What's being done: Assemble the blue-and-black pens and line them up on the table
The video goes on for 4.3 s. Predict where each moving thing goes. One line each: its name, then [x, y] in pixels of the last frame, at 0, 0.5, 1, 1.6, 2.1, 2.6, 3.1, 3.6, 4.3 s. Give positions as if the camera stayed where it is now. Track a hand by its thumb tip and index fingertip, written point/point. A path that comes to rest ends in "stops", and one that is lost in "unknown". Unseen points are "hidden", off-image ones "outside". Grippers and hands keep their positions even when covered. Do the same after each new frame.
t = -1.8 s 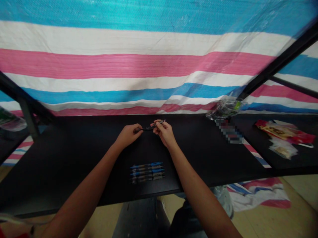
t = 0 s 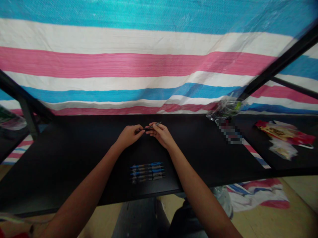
left hand: [144, 131]/[144, 132] [145, 132]/[143, 132] [143, 130]/[145, 129] [143, 131]/[144, 131] [142, 128]/[142, 127] [141, 127]/[144, 127] [141, 127]/[145, 125] stops
right hand: [153, 125]/[150, 125] [153, 126]/[150, 123] [151, 128]/[149, 126] [149, 131]/[151, 128] [151, 128]/[153, 125] [153, 128]/[152, 125] [154, 126]/[155, 125] [150, 130]/[150, 128] [154, 127]/[152, 126]

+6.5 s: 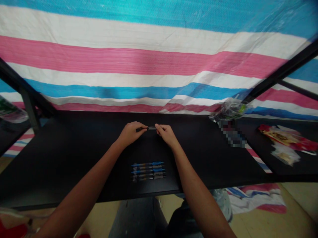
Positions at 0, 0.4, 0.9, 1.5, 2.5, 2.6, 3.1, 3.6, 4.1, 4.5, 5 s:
black-and-grey pen: [149, 128] [144, 125] [140, 124] [139, 124] [140, 125] [140, 126] [140, 126] [140, 125] [141, 125] [148, 123] [145, 127]
left hand: [147, 130]/[149, 129] [135, 115]/[141, 119] [127, 114]/[133, 118] [125, 114]/[133, 124] [125, 116]/[131, 125] [126, 117]/[131, 125] [127, 118]/[130, 125] [127, 117]/[131, 124] [127, 117]/[134, 123] [141, 119]/[141, 122] [137, 128]/[139, 128]
right hand: [155, 124]/[159, 134] [156, 123]/[155, 132] [148, 129]/[149, 131] [148, 129]/[150, 128] [147, 131]/[149, 129] [147, 131]/[149, 129] [147, 130]/[149, 129] [153, 124]/[150, 128] [152, 124]/[150, 128] [159, 123]/[159, 122] [155, 130]/[154, 129]

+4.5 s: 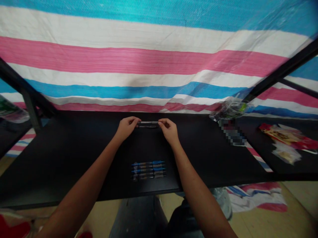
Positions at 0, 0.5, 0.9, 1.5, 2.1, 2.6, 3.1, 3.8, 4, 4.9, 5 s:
black-and-grey pen: [148, 122] [145, 127] stops
blue pen: [148, 163] [148, 163] [148, 163] [148, 163] [148, 163] [148, 163] [150, 136] [148, 135] stops
left hand: [141, 119]/[141, 122] [136, 128]/[139, 128] [137, 129]/[139, 128] [139, 130]/[140, 127] [139, 131]/[140, 127] [140, 130]/[140, 128] stops
right hand: [159, 122]/[158, 122] [155, 129]/[154, 128] [155, 129]/[154, 129] [155, 130]/[153, 127] [157, 139]/[157, 139] [159, 160]/[157, 161] [158, 130]/[158, 132] [157, 130]/[156, 132] [157, 130]/[156, 131] [156, 132]/[157, 131] [156, 133]/[157, 130]

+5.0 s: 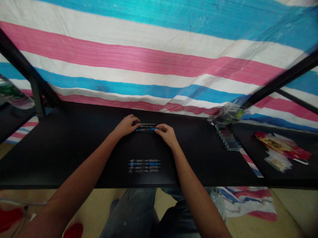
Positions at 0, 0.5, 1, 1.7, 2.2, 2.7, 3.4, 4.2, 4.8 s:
blue pen: [148, 130] [149, 130] [141, 117] [142, 124] [144, 126] [144, 125] [148, 127] [147, 129] [148, 131]
left hand: [140, 124]/[140, 123] [146, 133]/[147, 132] [139, 118]/[142, 120] [142, 127]/[140, 128] [141, 129]/[141, 128] [142, 127]/[140, 126] [146, 129]/[147, 128] [146, 128]/[142, 136] [147, 133]/[148, 132]

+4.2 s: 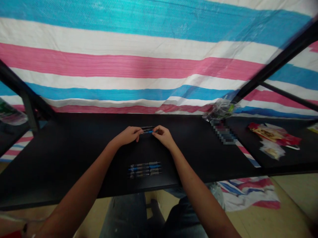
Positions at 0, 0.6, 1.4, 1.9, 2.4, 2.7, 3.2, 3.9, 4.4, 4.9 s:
blue pen: [145, 132] [146, 134] [146, 134] [145, 132] [144, 134] [144, 133] [152, 131] stops
left hand: [144, 131]/[141, 139] [145, 136]/[146, 136] [144, 136]/[146, 135] [143, 134]/[146, 133] [142, 136]/[143, 135] [141, 135]/[142, 134] [139, 134]/[138, 135] stops
right hand: [152, 133]/[154, 132] [152, 131]/[155, 132] [151, 133]/[152, 134] [149, 132]/[151, 130] [146, 134]/[146, 133] [148, 134]/[148, 132] [149, 133]/[149, 131] [152, 131]/[153, 129] stops

